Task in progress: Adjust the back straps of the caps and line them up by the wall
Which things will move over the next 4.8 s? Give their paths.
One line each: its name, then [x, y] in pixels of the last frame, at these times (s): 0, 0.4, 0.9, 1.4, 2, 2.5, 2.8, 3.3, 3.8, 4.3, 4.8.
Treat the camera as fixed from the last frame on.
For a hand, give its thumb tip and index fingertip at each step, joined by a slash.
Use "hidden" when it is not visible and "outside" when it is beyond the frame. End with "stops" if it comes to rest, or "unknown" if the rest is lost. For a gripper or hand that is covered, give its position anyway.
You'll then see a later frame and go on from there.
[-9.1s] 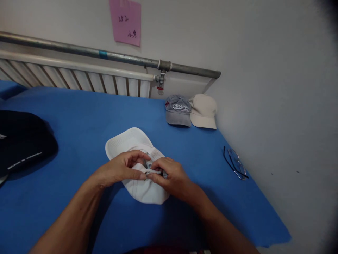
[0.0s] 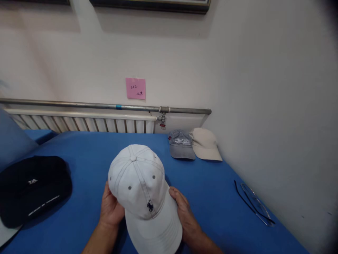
white baseball cap with dark polo logo: [144, 196] [144, 195] [152, 193] [149, 182] [143, 174] [149, 167] [144, 161] [140, 159] stops
left hand: [117, 179]/[123, 172] [116, 180]/[120, 170] [134, 185]/[138, 176] [134, 175]/[138, 172] [128, 166]/[131, 164] [139, 181]/[144, 173] [136, 174]/[139, 167] [134, 172]/[135, 166] [135, 172]/[135, 167] [137, 173]/[137, 167] [138, 175]/[137, 168]

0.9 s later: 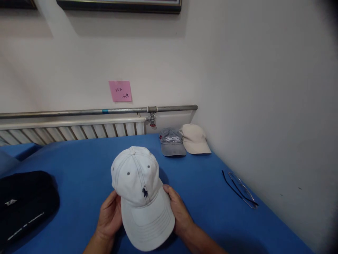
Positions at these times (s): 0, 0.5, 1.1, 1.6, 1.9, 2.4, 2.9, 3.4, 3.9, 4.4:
white baseball cap with dark polo logo: [141, 194] [139, 184] [133, 177] [139, 168] [133, 164] [129, 162] [129, 163] [130, 161] stops
left hand: [122, 189]/[124, 180] [124, 179]/[127, 176] [118, 170]/[121, 168] [129, 184]/[133, 176] [125, 178]/[128, 170] [124, 176]/[125, 170] [125, 176]/[126, 171] [127, 177]/[127, 170] stops
right hand: [164, 185]/[162, 189] [154, 178]/[151, 175] [144, 165]/[143, 165] [148, 162]/[147, 162] [146, 167]/[144, 164] [143, 172]/[141, 165] [144, 172]/[141, 165] [142, 170]/[140, 164] stops

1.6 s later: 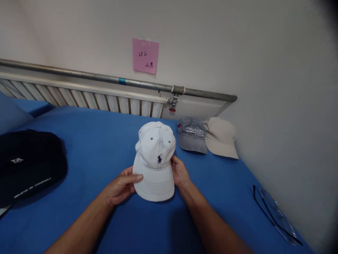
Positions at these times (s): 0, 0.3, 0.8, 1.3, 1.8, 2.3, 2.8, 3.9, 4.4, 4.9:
white baseball cap with dark polo logo: [155, 159] [149, 151] [145, 148] [144, 149] [146, 147] [146, 147] [147, 147] [135, 153] [133, 154] [147, 155]
left hand: [143, 176]/[148, 166] [139, 167]/[143, 158] [137, 164]/[138, 156] [138, 164]/[139, 157] [140, 165]/[141, 157] [142, 168]/[141, 158] [141, 166]/[139, 157] [130, 163]/[144, 163] [125, 159]/[135, 157] [136, 159]/[144, 162]
right hand: [166, 153]/[164, 153] [162, 159]/[161, 154] [160, 165]/[158, 155] [161, 165]/[158, 155] [158, 162]/[156, 153] [158, 161]/[156, 153] [159, 160]/[157, 151] [122, 210]/[122, 194] [154, 158]/[154, 163] [156, 162]/[154, 155]

